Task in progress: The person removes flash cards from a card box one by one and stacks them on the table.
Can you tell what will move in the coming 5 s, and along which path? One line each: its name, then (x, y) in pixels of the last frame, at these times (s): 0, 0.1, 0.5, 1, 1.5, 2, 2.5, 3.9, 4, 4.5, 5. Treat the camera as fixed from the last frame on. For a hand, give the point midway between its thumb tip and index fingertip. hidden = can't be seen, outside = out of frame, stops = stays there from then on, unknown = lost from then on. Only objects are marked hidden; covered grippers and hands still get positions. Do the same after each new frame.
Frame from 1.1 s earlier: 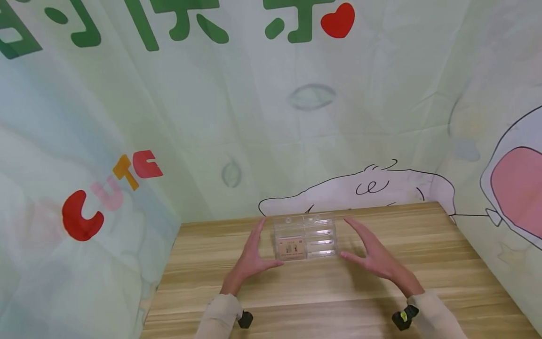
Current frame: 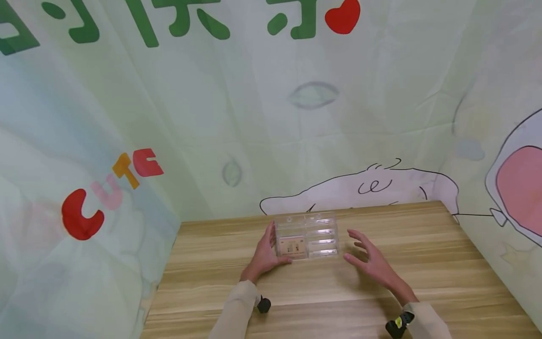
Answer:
peach flash card with small figures: (291, 246) (291, 246) (291, 246) (291, 246) (291, 246) (292, 245) (291, 247) (300, 242) (302, 241) (316, 250) (335, 270)
right hand: (335, 240) (334, 240) (322, 238) (300, 242) (293, 243) (293, 244) (293, 246) (294, 238) (296, 237) (309, 244) (328, 262)

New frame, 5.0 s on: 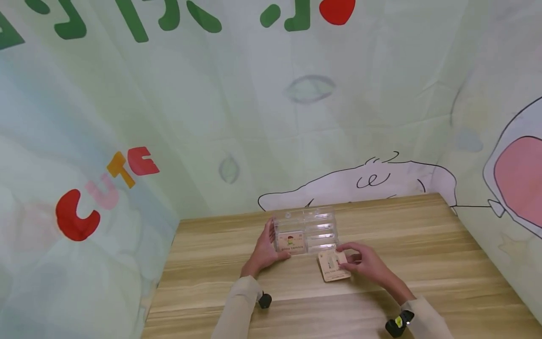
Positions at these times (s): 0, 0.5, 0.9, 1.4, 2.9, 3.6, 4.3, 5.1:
peach flash card with small figures: (334, 265) (340, 271) (340, 270) (340, 270) (339, 275) stops
right hand: (327, 257) (333, 265) (332, 265) (333, 266) (293, 241) (290, 241) (288, 245) (288, 239)

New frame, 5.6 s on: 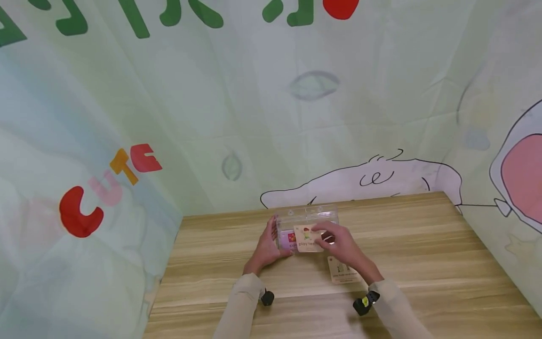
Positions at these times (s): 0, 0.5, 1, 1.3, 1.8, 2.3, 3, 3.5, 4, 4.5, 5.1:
peach 'play football' flash card: (307, 238) (325, 247) (338, 263) (341, 266) stops
right hand: (302, 235) (319, 241) (332, 253) (334, 256) (334, 259) (335, 260) (330, 251) (307, 243) (296, 238) stops

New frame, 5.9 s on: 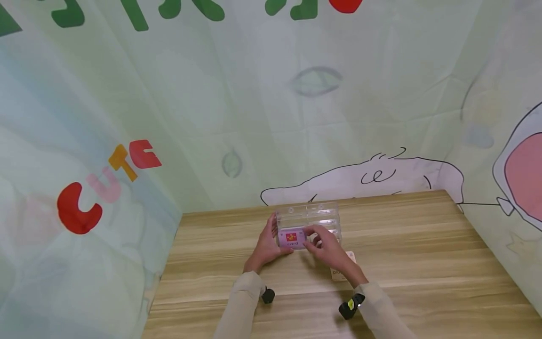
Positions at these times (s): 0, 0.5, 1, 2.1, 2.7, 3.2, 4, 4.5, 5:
pink flash card with red square picture: (291, 238) (291, 240) (292, 239) (319, 237) (337, 247) (343, 262) (343, 266) stops
right hand: (293, 237) (291, 241) (289, 239) (310, 228) (329, 237) (335, 250) (334, 256) stops

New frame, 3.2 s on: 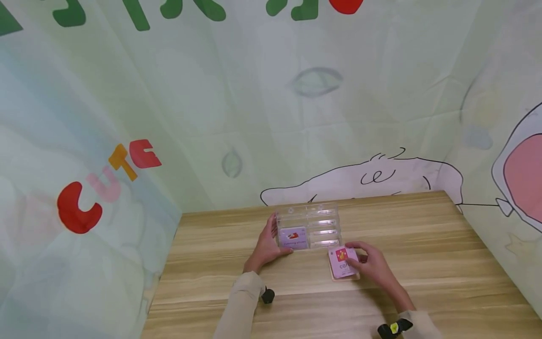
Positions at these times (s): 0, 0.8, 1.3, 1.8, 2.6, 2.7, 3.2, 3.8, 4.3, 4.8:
right hand: (335, 250) (333, 256) (332, 257) (333, 258) (326, 250) (322, 248) (300, 243) (293, 235) stops

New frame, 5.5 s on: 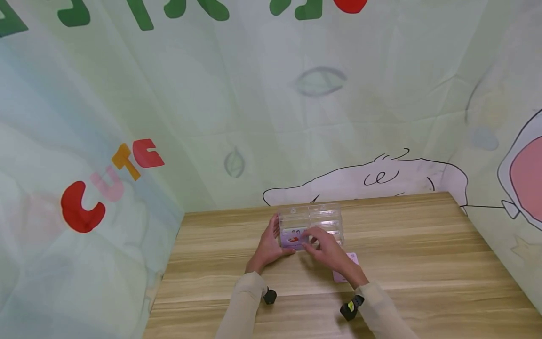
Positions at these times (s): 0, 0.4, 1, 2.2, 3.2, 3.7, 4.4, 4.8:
purple flash card with red picture: (293, 241) (293, 241) (303, 236) (342, 251) (345, 265) stops
right hand: (291, 240) (287, 240) (296, 232) (333, 242) (337, 256) stops

